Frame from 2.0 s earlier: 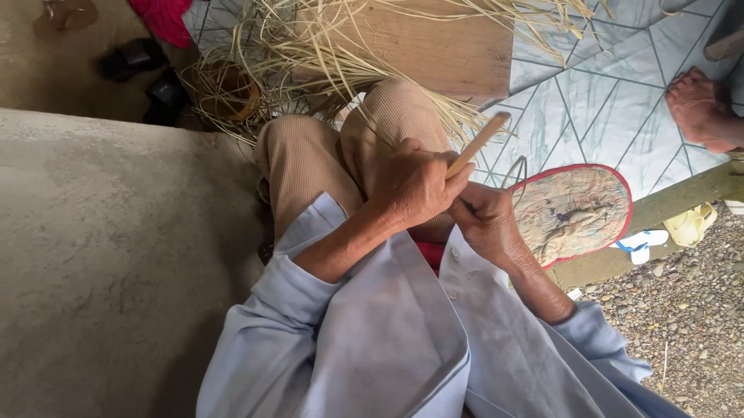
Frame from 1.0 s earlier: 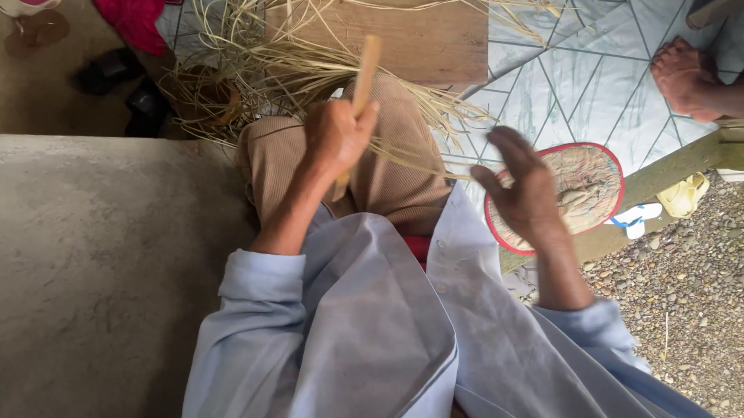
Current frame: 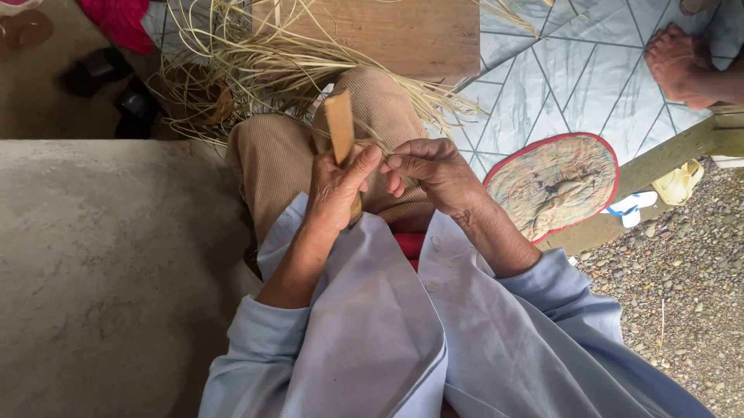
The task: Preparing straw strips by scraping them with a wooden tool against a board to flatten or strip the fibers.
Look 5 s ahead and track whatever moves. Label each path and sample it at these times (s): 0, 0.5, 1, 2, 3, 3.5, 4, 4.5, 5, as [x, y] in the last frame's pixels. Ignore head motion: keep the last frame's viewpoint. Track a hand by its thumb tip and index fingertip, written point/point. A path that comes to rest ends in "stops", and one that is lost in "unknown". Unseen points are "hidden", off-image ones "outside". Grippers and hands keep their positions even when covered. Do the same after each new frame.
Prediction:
flat wooden scraping tool: [345, 157] [291, 141] [338, 158] [335, 159] [313, 130] [298, 116] [337, 140] [341, 142] [333, 146]
small bunch of straw strips: [379, 145] [354, 155] [367, 145] [366, 139] [358, 136] [375, 136] [379, 134] [379, 133] [369, 136]
left hand: [379, 148]/[371, 165] [335, 130]/[326, 148] [378, 155]/[371, 164] [376, 153]/[368, 145] [338, 115]/[331, 119] [326, 96]/[323, 100] [370, 131]/[364, 124] [370, 129]/[362, 130] [356, 124]/[353, 126]
right hand: [388, 161]/[382, 166] [393, 182]/[390, 187] [388, 168]/[383, 173] [387, 164]/[384, 170] [383, 166]/[382, 182] [409, 168]/[410, 181] [408, 162]/[405, 168] [407, 167]/[404, 170] [399, 174]/[398, 179]

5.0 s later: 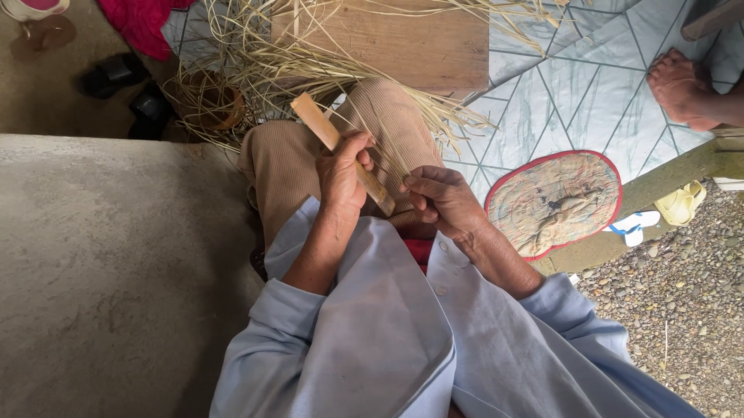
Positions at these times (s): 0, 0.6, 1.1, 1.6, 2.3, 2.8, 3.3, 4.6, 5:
flat wooden scraping tool: [344, 153] [327, 142] [307, 129] [233, 102] [443, 172] [383, 124] [336, 88] [308, 79] [250, 45]
small bunch of straw strips: [379, 145] [369, 148] [375, 156] [357, 154] [392, 139] [406, 168] [400, 161] [385, 149] [357, 143]
left hand: [367, 133]/[363, 135] [345, 123]/[345, 126] [324, 108]/[323, 111] [254, 83]/[247, 86] [453, 185]/[443, 180] [406, 122]/[388, 131] [349, 80]/[339, 106] [321, 60]/[323, 78] [267, 27]/[265, 55]
right hand: [407, 182]/[406, 187] [397, 188]/[399, 194] [411, 196]/[412, 206] [430, 204]/[443, 221] [443, 188]/[449, 201] [433, 192]/[433, 209] [464, 204]/[463, 220] [440, 202]/[441, 218] [442, 211]/[447, 226]

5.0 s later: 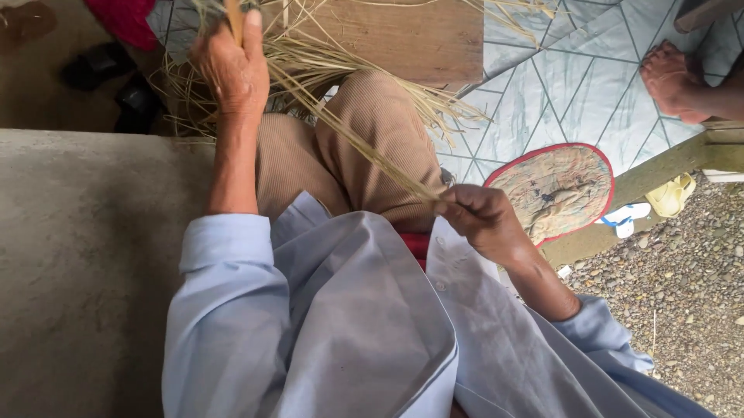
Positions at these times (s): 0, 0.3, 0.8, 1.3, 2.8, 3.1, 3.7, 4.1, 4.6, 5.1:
flat wooden scraping tool: [237, 33] [406, 148] [379, 105] [286, 56] [314, 63] [443, 167] [323, 79] [376, 119] [412, 143] [357, 101]
small bunch of straw strips: [349, 135] [414, 183] [405, 164] [372, 145] [388, 148] [367, 143] [407, 166] [407, 160] [363, 130] [394, 161]
left hand: [254, 14]/[252, 44] [432, 148]/[433, 111] [391, 120]/[375, 123] [299, 48]/[287, 73] [339, 69]/[324, 91] [454, 161]/[428, 170] [337, 79]/[326, 94] [391, 123]/[376, 133] [425, 140]/[408, 152] [371, 98]/[360, 122]
right hand: [435, 204]/[440, 219] [426, 193]/[434, 208] [440, 198]/[441, 213] [467, 213]/[465, 224] [435, 194]/[437, 208] [433, 190]/[437, 205] [499, 225]/[489, 226] [458, 161]/[460, 126] [406, 168]/[416, 188] [434, 194]/[435, 215]

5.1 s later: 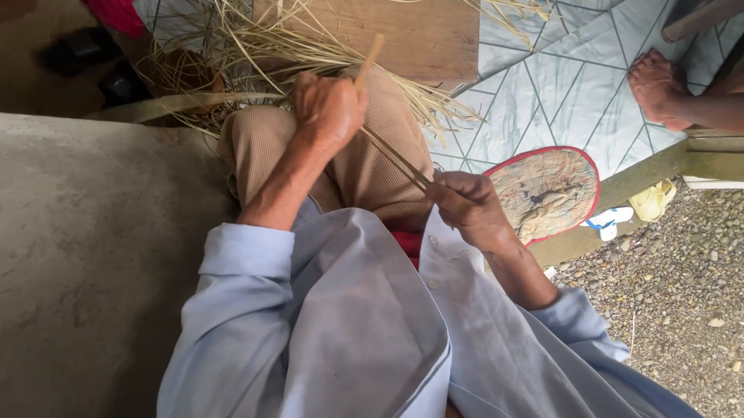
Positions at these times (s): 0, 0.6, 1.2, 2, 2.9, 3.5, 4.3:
flat wooden scraping tool: [353, 93] [337, 94] [427, 156] [277, 30] [338, 61] [439, 188] [278, 45]
small bunch of straw strips: [389, 154] [417, 127] [370, 123] [374, 130] [388, 155] [365, 123] [377, 133]
left hand: [368, 90]/[356, 115] [362, 76]/[343, 101] [446, 142]/[457, 133] [302, 17]/[284, 48] [351, 75]/[332, 84] [456, 187]/[447, 168] [298, 33]/[292, 66]
right hand: [430, 188]/[431, 209] [450, 170]/[445, 185] [440, 165]/[447, 176] [438, 187]/[439, 204] [453, 210]/[453, 222] [440, 187]/[437, 182] [436, 186]/[445, 206]

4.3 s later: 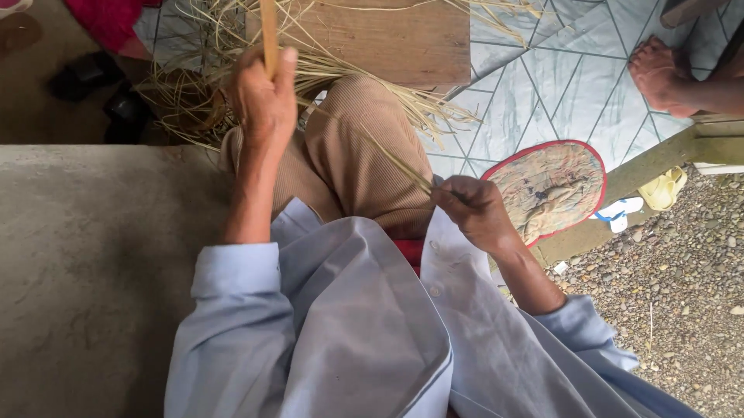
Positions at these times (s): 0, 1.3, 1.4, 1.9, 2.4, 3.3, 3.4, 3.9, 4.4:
flat wooden scraping tool: [271, 60] [402, 140] [405, 144] [356, 102] [334, 85] [268, 63] [275, 58] [440, 166] [312, 69]
small bunch of straw strips: [372, 142] [332, 138] [332, 141] [388, 167] [397, 148] [373, 155] [376, 158] [360, 147] [391, 170]
left hand: [289, 47]/[286, 80] [414, 149]/[397, 156] [413, 146]/[394, 157] [366, 98]/[353, 113] [357, 82]/[334, 100] [282, 47]/[275, 66] [294, 40]/[283, 63] [452, 175]/[427, 180] [322, 61]/[311, 87]
right hand: [434, 191]/[444, 210] [399, 173]/[396, 171] [399, 176]/[406, 191] [426, 201]/[423, 221] [461, 196]/[458, 214] [457, 225]/[458, 243] [453, 226]/[456, 243] [426, 204]/[435, 221] [469, 237]/[469, 255]

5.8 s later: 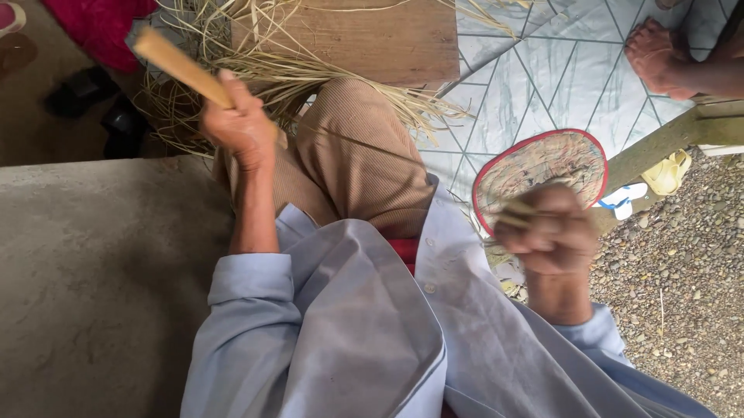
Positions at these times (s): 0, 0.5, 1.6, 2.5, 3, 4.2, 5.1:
flat wooden scraping tool: [215, 91] [339, 152] [198, 145] [270, 143] [262, 148] [316, 141] [259, 101]
small bunch of straw strips: [384, 151] [389, 174] [321, 64] [332, 154] [318, 120] [374, 179] [399, 161]
left hand: [225, 75]/[250, 94] [380, 149]/[385, 169] [233, 128]/[244, 116] [304, 131]/[315, 137] [291, 130]/[298, 124] [354, 158]/[345, 137] [281, 104]/[290, 132]
right hand: [534, 224]/[535, 222] [396, 181]/[395, 193] [426, 146]/[426, 153] [449, 163]/[451, 179] [417, 178]/[412, 195] [385, 185]/[383, 190] [564, 204]/[551, 190]

